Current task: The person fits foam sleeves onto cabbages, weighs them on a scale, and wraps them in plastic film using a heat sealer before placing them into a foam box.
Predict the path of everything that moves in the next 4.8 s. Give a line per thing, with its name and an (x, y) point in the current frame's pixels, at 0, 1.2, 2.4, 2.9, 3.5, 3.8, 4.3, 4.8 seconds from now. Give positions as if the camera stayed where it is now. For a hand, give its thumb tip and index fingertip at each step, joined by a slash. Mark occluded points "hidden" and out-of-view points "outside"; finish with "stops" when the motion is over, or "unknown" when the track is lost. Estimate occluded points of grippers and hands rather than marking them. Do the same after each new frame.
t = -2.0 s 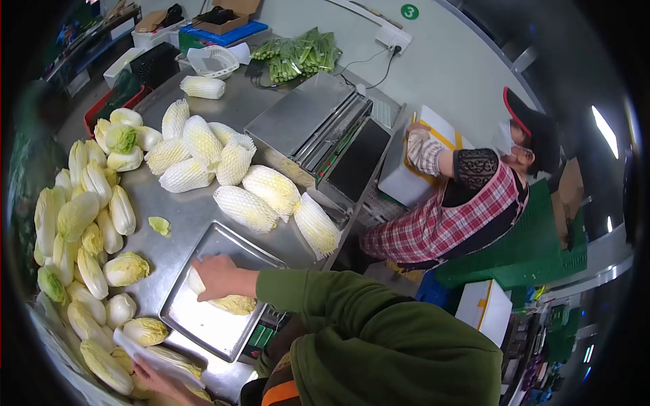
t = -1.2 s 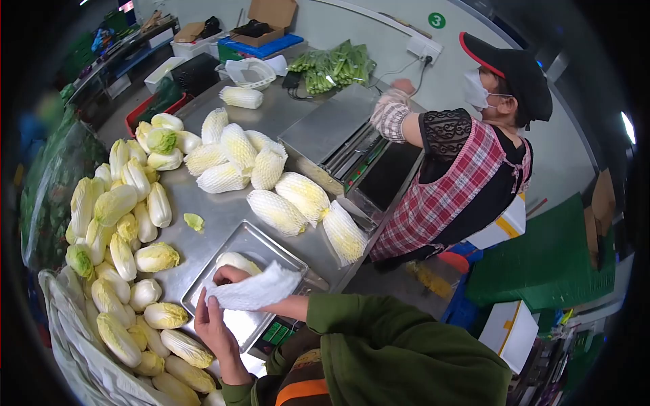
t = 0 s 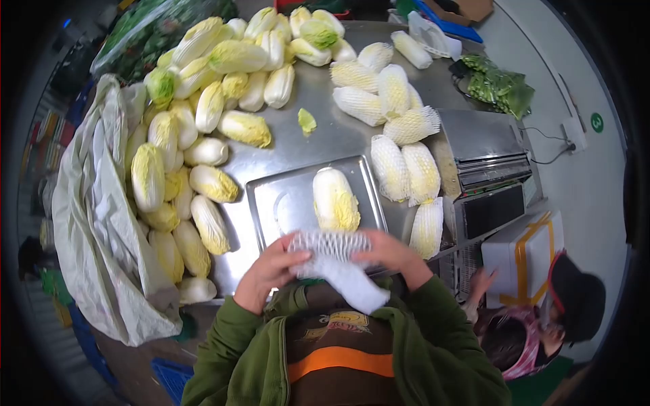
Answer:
pale yellow napa cabbage: (335, 200) (333, 236) (331, 205) (344, 184) (325, 130) stops
white foam net sleeve: (335, 262) (332, 236) (328, 201) (344, 184) (325, 130) stops
pale yellow napa cabbage: (245, 128) (245, 128) (245, 128) (245, 128) (245, 128) (244, 130) (330, 196) (329, 203)
left hand: (308, 251)/(319, 235) (308, 214)/(305, 223) (318, 232)/(316, 228) (332, 196)/(322, 178) (228, 181)/(226, 180) (230, 181)/(229, 178) (210, 188)/(207, 185) (102, 216)/(96, 210)
right hand: (356, 245)/(346, 234) (347, 201)/(355, 202) (344, 241)/(344, 228) (347, 187)/(350, 173) (258, 140)/(254, 106) (238, 131)/(247, 115) (326, 227)/(350, 187) (341, 200)/(347, 175)

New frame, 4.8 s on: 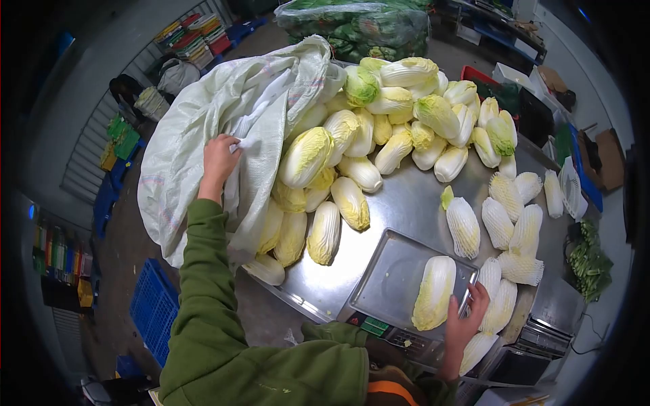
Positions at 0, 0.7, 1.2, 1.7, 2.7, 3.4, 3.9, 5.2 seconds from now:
pale yellow napa cabbage: (434, 292) (434, 292) (434, 292) (434, 292) (434, 292) (434, 292) (427, 292) (479, 272)
white foam net sleeve: (236, 147) (348, 309) (393, 275) (406, 214) (376, 331) (403, 342) (420, 275) (476, 273)
left hand: (239, 150)/(236, 140) (410, 276)/(418, 259) (415, 288)/(416, 286) (422, 286)/(424, 279) (439, 319)/(438, 319) (414, 325)/(417, 326) (423, 250)/(417, 262) (472, 297)/(471, 260)
right hand: (456, 301)/(473, 287) (422, 275)/(418, 269) (457, 284)/(452, 281) (457, 306)/(446, 292) (441, 326)/(441, 317) (478, 316)/(474, 307) (457, 253)/(453, 257) (492, 269)/(494, 261)

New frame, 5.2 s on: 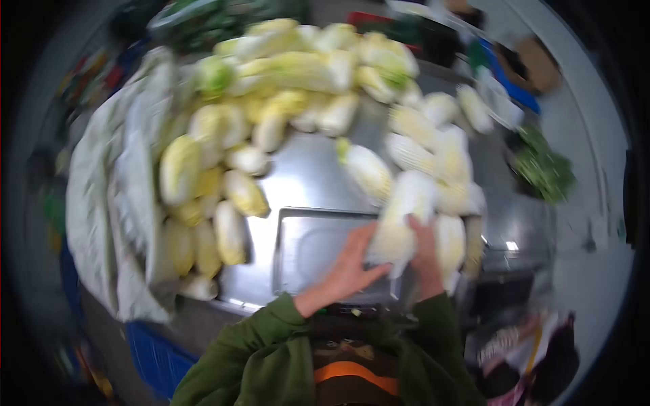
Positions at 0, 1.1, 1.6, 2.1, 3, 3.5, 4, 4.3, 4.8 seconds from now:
pale yellow napa cabbage: (402, 221) (407, 179) stops
white foam net sleeve: (402, 221) (407, 179) stops
large pale yellow napa cabbage: (180, 170) (348, 261) (367, 262) (381, 265) (373, 258) (373, 258) (373, 258) (373, 258) (376, 265)
white foam net sleeve: hidden hidden hidden hidden (308, 305) (311, 249) (350, 313) (370, 328) (366, 231)
left hand: (385, 261)/(369, 220) (274, 266)/(279, 235) (114, 212)/(114, 213) (110, 193)/(102, 192) (303, 272)/(308, 251) (303, 263)/(313, 250) (315, 311)/(323, 301) (344, 324)/(346, 311) (340, 234)/(348, 243)
right hand: (407, 220)/(412, 206) (357, 267)/(349, 249) (358, 271)/(388, 238) (343, 277)/(358, 255) (333, 280)/(343, 273) (360, 275)/(351, 274) (412, 290)/(401, 282) (399, 300)/(408, 296) (372, 217)/(378, 222)

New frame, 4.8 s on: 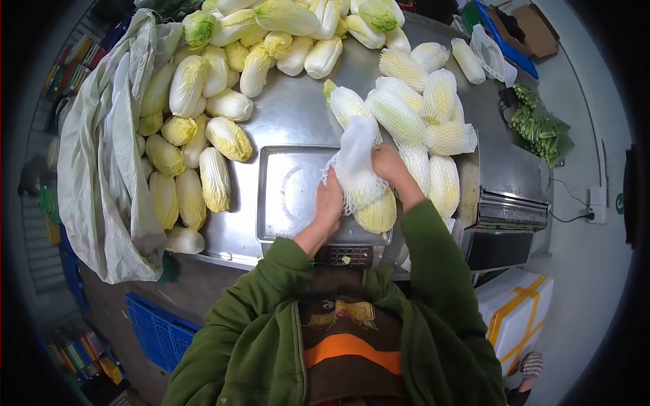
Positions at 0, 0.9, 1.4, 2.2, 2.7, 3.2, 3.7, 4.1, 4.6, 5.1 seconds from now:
large pale yellow napa cabbage: (369, 200) (368, 227) (369, 192) (380, 206) (413, 199) (443, 186) stops
white foam net sleeve: (356, 165) (369, 226) (369, 190) (380, 206) (413, 199) (443, 186) stops
digital scale with steel tray: (320, 203) (320, 203) (320, 203) (320, 203) (320, 203) (320, 203) (311, 202) (301, 202) stops
left hand: (329, 167)/(339, 179) (337, 243)/(356, 216) (354, 193)/(347, 167) (335, 216)/(333, 203) (402, 225)/(396, 191) (243, 183)/(234, 173) (245, 196)/(260, 203) (214, 188)/(228, 193) (239, 124)/(204, 123) (230, 118)/(206, 128)
right hand: (362, 149)/(369, 156) (389, 241)/(390, 212) (386, 212)/(390, 201) (404, 231)/(410, 225) (414, 212)/(426, 198) (440, 213)/(454, 208) (391, 202)/(374, 205) (372, 204)/(361, 205) (382, 210)/(365, 211) (381, 206)/(362, 208)

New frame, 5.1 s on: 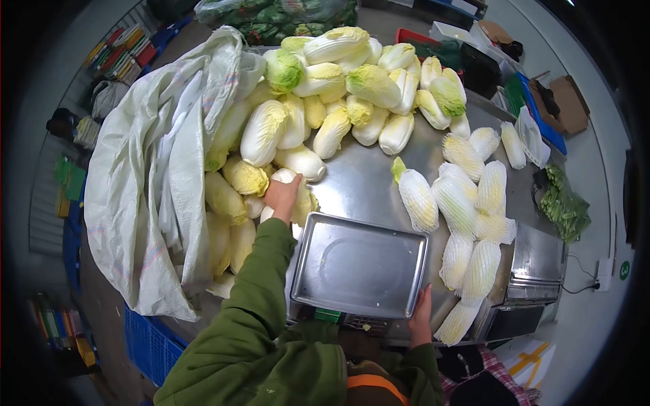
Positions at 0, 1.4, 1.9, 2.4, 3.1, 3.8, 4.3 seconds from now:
pale yellow napa cabbage: (295, 196) (342, 254) (346, 248) (346, 248) (346, 248) (346, 248) (361, 254)
white foam net sleeve: hidden hidden (159, 201) (319, 311) (404, 304) (346, 276) (360, 259)
digital scale with steel tray: (359, 272) (338, 257) stops
left hand: (303, 179)/(272, 180) (349, 250)/(317, 214) (161, 215)/(153, 210) (306, 316)/(304, 308) (358, 276)/(358, 268) (327, 255)/(318, 256) (341, 228)/(345, 232)
right hand: (430, 286)/(410, 284) (433, 263)/(428, 261) (438, 255)/(435, 247) (386, 237)/(374, 218) (366, 273)/(374, 264) (375, 258)/(373, 251) (370, 226)/(364, 229)

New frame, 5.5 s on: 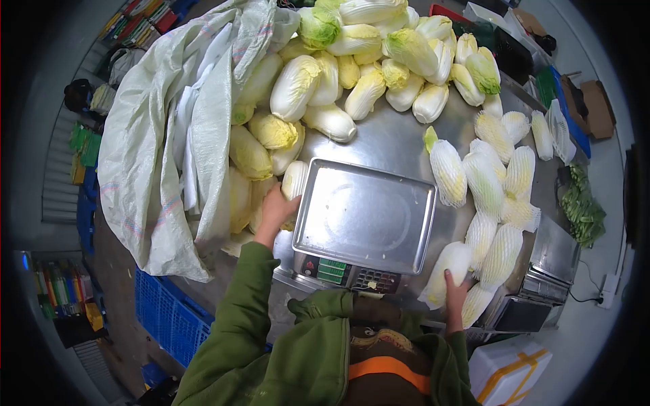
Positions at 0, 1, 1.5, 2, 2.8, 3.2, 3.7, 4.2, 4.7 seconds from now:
pale yellow napa cabbage: (292, 188) (285, 208) (285, 209) (268, 224) (368, 220) (369, 252) stops
white foam net sleeve: hidden hidden hidden hidden hidden (214, 190) (352, 255) (461, 253) (391, 281)
left hand: (297, 197)/(280, 185) (287, 221)/(273, 195) (258, 223)/(274, 229) (281, 255)/(240, 253) (199, 192)/(184, 185) (211, 244)/(207, 236) (305, 274)/(302, 259) (404, 236)/(401, 202) (398, 228)/(395, 222)
right hand: (446, 273)/(455, 272) (331, 227)/(333, 207) (284, 182)/(295, 177) (272, 176)/(265, 177) (388, 186)/(395, 175) (350, 205)/(363, 169) (416, 205)/(410, 181) (403, 216)/(404, 198) (440, 211)/(429, 206)

